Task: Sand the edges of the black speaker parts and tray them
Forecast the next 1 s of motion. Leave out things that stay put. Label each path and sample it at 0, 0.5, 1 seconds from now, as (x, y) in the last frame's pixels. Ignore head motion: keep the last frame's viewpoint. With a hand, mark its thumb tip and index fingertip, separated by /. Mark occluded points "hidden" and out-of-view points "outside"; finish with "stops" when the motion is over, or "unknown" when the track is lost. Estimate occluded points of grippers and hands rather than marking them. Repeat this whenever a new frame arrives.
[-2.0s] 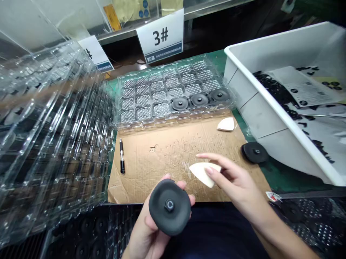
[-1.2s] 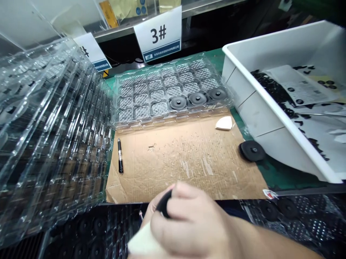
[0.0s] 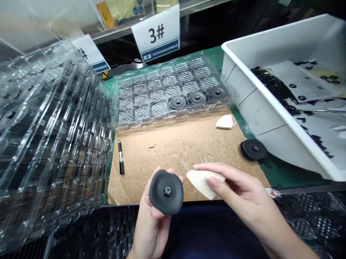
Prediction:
cream wedge-shaped sanding sponge: (204, 183) (157, 187) (180, 168)
black speaker part: (167, 192) (166, 194) (171, 200)
left hand: (158, 207)/(159, 171) (165, 206)/(167, 178) (153, 212)/(165, 174)
right hand: (202, 179)/(192, 171) (176, 198)/(159, 184) (185, 165)/(177, 161)

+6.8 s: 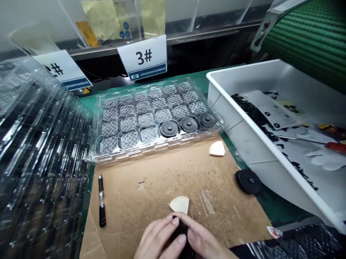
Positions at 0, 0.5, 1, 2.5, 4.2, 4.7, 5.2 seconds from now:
cream wedge-shaped sanding sponge: (180, 205) (180, 205) (178, 210) (169, 258) outside (190, 228) outside
black speaker part: (181, 236) outside outside outside outside outside outside
left hand: (173, 250)/(180, 234) outside/(186, 241) outside/(140, 233) outside/(173, 258) outside/(169, 254) outside/(162, 255) outside
right hand: (190, 236)/(166, 222) (182, 248)/(166, 245) (183, 215)/(176, 206) outside outside (195, 230)/(183, 224) outside

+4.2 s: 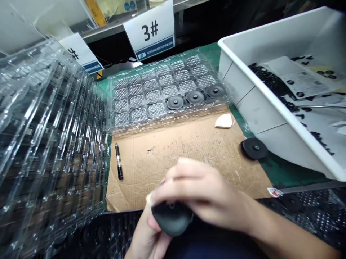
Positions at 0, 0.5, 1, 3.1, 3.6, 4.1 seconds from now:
cream wedge-shaped sanding sponge: (151, 198) (189, 177) (171, 196) (171, 164) (175, 174) hidden
black speaker part: (172, 214) (167, 206) (170, 219) (168, 201) (169, 202) (171, 208)
left hand: (159, 211)/(169, 181) (146, 216)/(163, 180) (157, 209)/(159, 181) (154, 211)/(164, 176) (155, 208)/(166, 180) (155, 215)/(166, 203)
right hand: (175, 186)/(159, 193) (194, 177)/(184, 174) (189, 184)/(170, 179) (181, 169)/(167, 173) (185, 185)/(170, 180) (167, 206)/(156, 214)

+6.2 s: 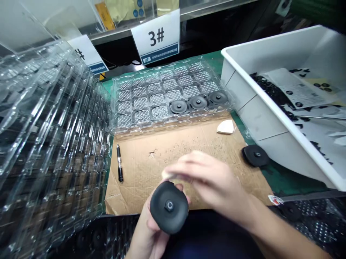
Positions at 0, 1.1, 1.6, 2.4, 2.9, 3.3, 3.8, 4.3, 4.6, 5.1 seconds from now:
cream wedge-shaped sanding sponge: (169, 176) (159, 213) (194, 206) (185, 181) (162, 182) (183, 168) (165, 191) (186, 217) (183, 175) (186, 174)
black speaker part: (169, 207) (166, 194) (174, 209) (165, 204) (172, 204) (167, 193) (167, 200) (170, 201) (178, 224) outside
left hand: (149, 220)/(165, 181) (163, 205)/(165, 181) (166, 222)/(165, 184) (149, 216)/(162, 180) (160, 210)/(168, 181) (157, 196)/(163, 174) (163, 193)/(163, 172) (165, 203)/(164, 180) (162, 240)/(171, 193) outside
right hand: (182, 178)/(167, 182) (177, 218)/(159, 215) (198, 205)/(181, 205) (191, 180)/(181, 177) (186, 192)/(169, 188) (184, 170)/(176, 168) (184, 187)/(170, 180) (184, 206)/(171, 214) (190, 172)/(182, 166) (199, 231)/(184, 229)

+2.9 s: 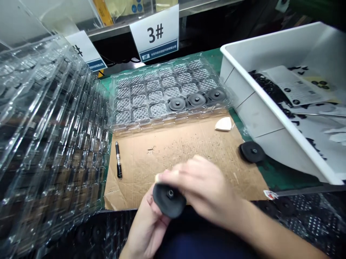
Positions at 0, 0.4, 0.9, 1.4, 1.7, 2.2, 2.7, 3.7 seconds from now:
cream wedge-shaped sanding sponge: (160, 178) (182, 165) (163, 186) (183, 211) (182, 172) stops
black speaker part: (170, 198) (165, 188) (165, 195) (167, 196) (175, 217) outside hidden outside
left hand: (158, 204)/(166, 177) (155, 190)/(161, 170) (161, 188)/(162, 168) (162, 197)/(162, 175) (159, 232)/(168, 188) outside unknown
right hand: (182, 186)/(166, 183) (182, 166)/(174, 165) (182, 182)/(168, 175) (181, 200)/(168, 207) (188, 168)/(180, 163) (196, 225)/(181, 223) outside outside

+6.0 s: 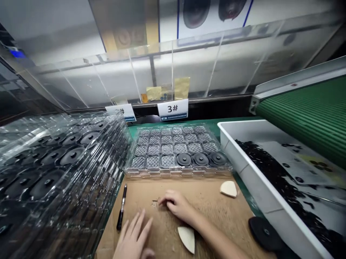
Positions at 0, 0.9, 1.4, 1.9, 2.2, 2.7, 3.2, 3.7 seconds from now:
black speaker part: hidden hidden hidden outside (153, 255) (136, 237) (140, 232) (142, 236)
left hand: (146, 243)/(153, 221) (151, 218)/(156, 209) (145, 221)/(152, 215) outside/(181, 254) outside/(149, 233) (122, 234)/(139, 218) (128, 230)/(141, 216) (130, 238)/(140, 220)

